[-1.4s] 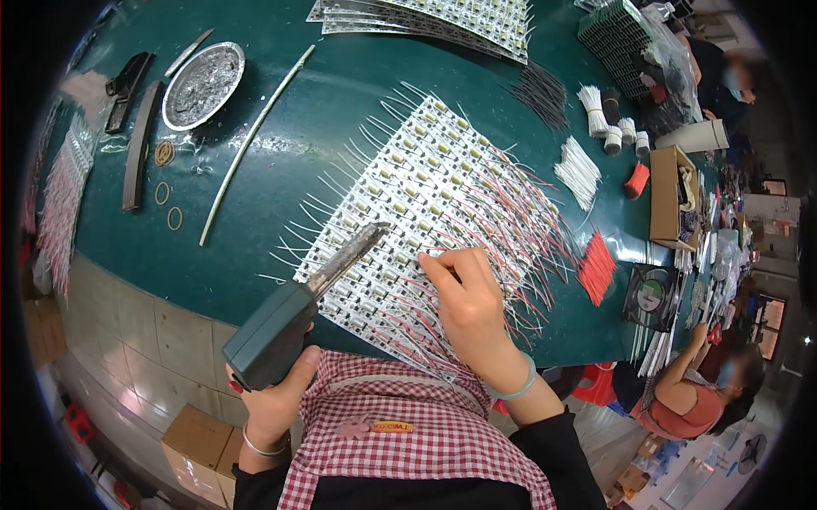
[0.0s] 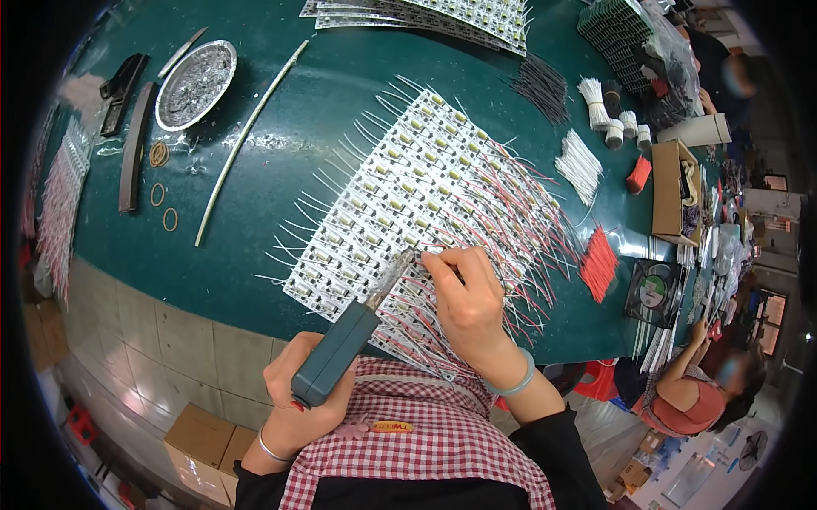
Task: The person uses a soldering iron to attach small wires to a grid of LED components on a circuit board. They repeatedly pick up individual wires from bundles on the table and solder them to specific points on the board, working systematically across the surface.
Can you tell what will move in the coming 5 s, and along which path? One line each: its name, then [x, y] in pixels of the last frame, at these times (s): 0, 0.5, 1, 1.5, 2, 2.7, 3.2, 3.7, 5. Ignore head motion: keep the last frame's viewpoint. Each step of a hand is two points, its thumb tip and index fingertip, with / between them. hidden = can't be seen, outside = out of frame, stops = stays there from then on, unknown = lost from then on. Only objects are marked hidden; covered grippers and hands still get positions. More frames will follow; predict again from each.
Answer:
dark green soldering gun: [345, 338] [334, 340] [321, 338] [322, 347] [324, 347] [305, 339] [301, 340] [287, 336] [340, 352]
small bunch of black wires: [456, 272] [457, 271] hidden hidden hidden [497, 197] hidden hidden [446, 284]
left hand: [351, 358]/[340, 348] [344, 365]/[336, 349] [335, 366]/[327, 347] [334, 371]/[326, 354] [337, 370]/[327, 354] [323, 367]/[315, 353] [320, 369]/[308, 354] [316, 373]/[300, 338] [343, 374]/[335, 360]
right hand: [439, 279]/[433, 255] [439, 279]/[432, 255] [499, 322]/[492, 294] [430, 291]/[423, 271] [435, 287]/[428, 262] [500, 187]/[474, 172] [511, 129]/[508, 120] [478, 215]/[457, 199] [430, 293]/[421, 268]

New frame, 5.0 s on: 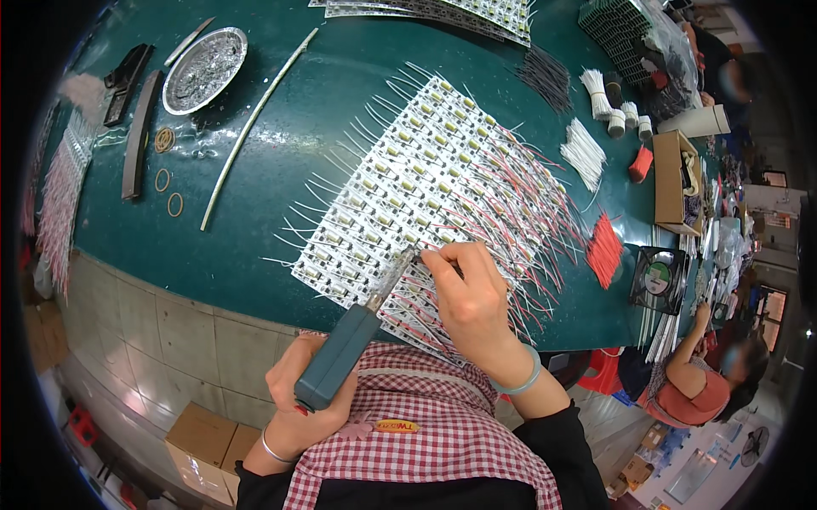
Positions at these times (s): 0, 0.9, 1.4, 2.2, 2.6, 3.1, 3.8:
dark green soldering gun: [349, 339] [344, 337] [336, 340] [312, 343] [319, 349] [333, 351] [334, 355]
small bunch of black wires: [456, 268] [455, 267] [454, 265] hidden hidden [448, 284] [444, 284]
left hand: [352, 362]/[343, 347] [348, 362]/[340, 348] [347, 364]/[339, 349] [329, 368]/[318, 347] [334, 375]/[322, 355] [342, 372]/[332, 356] [340, 377]/[329, 363]
right hand: [439, 277]/[431, 251] [439, 279]/[431, 251] [437, 278]/[429, 251] [481, 304]/[473, 280] [428, 288]/[421, 269] stops

